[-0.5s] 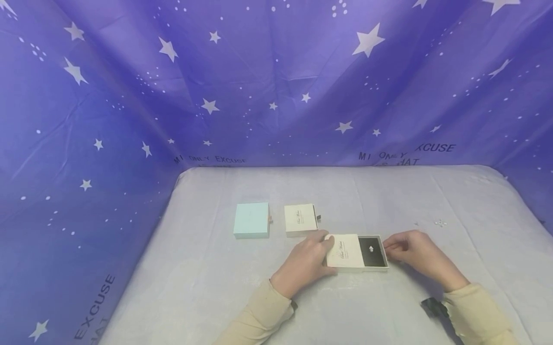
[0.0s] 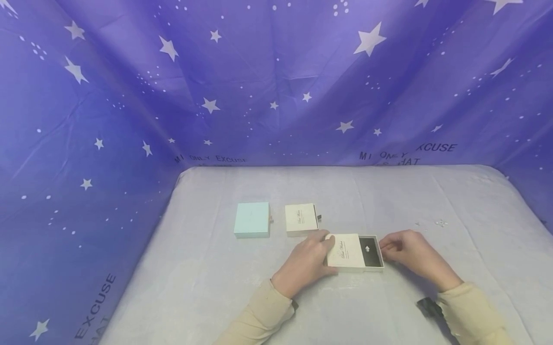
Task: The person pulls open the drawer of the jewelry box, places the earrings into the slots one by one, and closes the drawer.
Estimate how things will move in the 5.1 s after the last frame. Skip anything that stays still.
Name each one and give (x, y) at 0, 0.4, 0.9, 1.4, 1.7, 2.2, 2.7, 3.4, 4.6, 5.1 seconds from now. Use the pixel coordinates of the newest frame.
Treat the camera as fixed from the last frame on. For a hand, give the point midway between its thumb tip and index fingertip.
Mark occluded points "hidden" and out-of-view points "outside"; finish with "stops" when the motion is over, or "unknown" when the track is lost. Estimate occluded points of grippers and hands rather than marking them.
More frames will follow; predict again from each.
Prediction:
cream drawer jewelry box: (351, 252) (350, 252) (349, 252) (345, 251) (345, 251) (345, 251) (344, 251) (349, 243) (360, 221) (360, 220)
left hand: (344, 257) (344, 257) (345, 257) (345, 257) (345, 257) (344, 257) (345, 256) (348, 248) (359, 225) (359, 224)
right hand: (388, 253) (384, 254) (380, 254) (371, 253) (369, 253) (365, 237) (356, 252) (361, 245) (372, 222) (371, 223)

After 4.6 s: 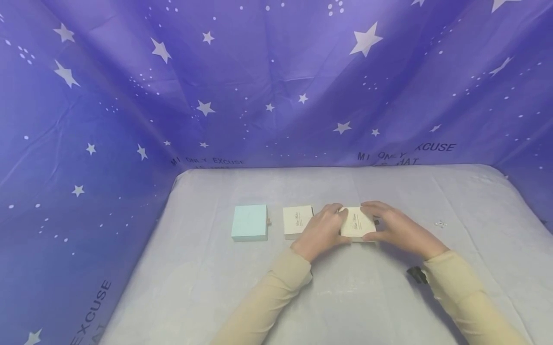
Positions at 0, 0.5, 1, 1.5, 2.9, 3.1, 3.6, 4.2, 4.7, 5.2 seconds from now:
cream drawer jewelry box: (298, 221) (298, 221) (298, 221) (298, 221) (301, 222) (301, 222) (301, 222) (309, 226) (318, 241) (325, 256)
left hand: (357, 227) (358, 226) (359, 223) (345, 220) (309, 222) (309, 222) (310, 223) (318, 229) (326, 244) (333, 258)
right hand: (370, 224) (370, 225) (370, 222) (356, 217) (321, 222) (320, 222) (320, 223) (329, 229) (340, 243) (347, 257)

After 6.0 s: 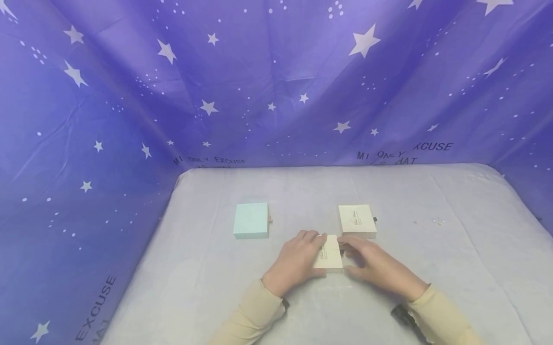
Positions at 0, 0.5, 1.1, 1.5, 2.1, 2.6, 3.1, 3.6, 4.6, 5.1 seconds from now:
cream drawer jewelry box: (327, 253) (327, 254) (327, 253) (327, 253) (331, 254) (338, 254) stops
right hand: (350, 254) (349, 253) (351, 256) (352, 257) (361, 258) (375, 256) (379, 257) (379, 252) (422, 220) (438, 214)

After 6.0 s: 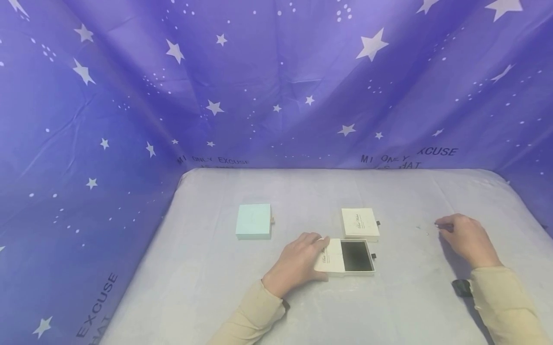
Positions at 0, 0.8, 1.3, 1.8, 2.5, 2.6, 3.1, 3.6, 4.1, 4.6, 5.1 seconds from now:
small silver earring: hidden (438, 228) (440, 226) (441, 225) (442, 228) (444, 228) (445, 225) (431, 226) (414, 228) (399, 231) (381, 235)
right hand: (449, 228) (448, 229) (450, 224) (451, 224) (454, 224) (455, 224) (456, 222) (442, 227) (423, 228) (407, 234) (391, 237)

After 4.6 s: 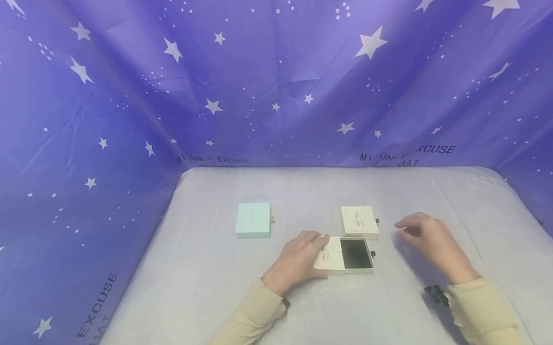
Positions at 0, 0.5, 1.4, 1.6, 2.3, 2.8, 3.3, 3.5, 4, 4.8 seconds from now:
small silver earring: (397, 229) (380, 232) (356, 243) (354, 245) hidden hidden hidden hidden (353, 248) (353, 248)
right hand: (406, 231) (390, 235) (364, 246) (363, 248) (359, 249) (359, 248) (357, 251) (357, 249) (372, 241) (421, 223)

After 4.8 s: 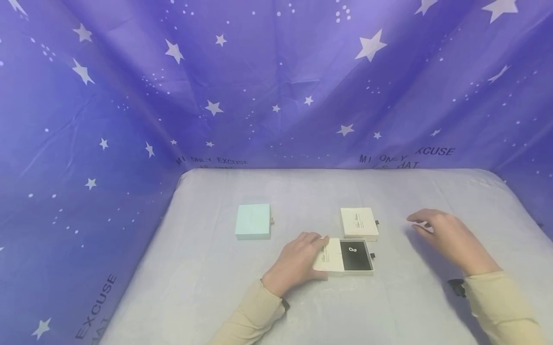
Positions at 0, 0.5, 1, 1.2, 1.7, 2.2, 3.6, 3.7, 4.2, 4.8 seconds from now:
small silver earring: hidden hidden hidden (440, 227) (437, 226) (435, 226) (420, 223) (416, 224) (398, 232) (377, 240)
right hand: (420, 224) (435, 221) (447, 227) (449, 230) (449, 228) (447, 226) (429, 224) (427, 225) (408, 235) (388, 245)

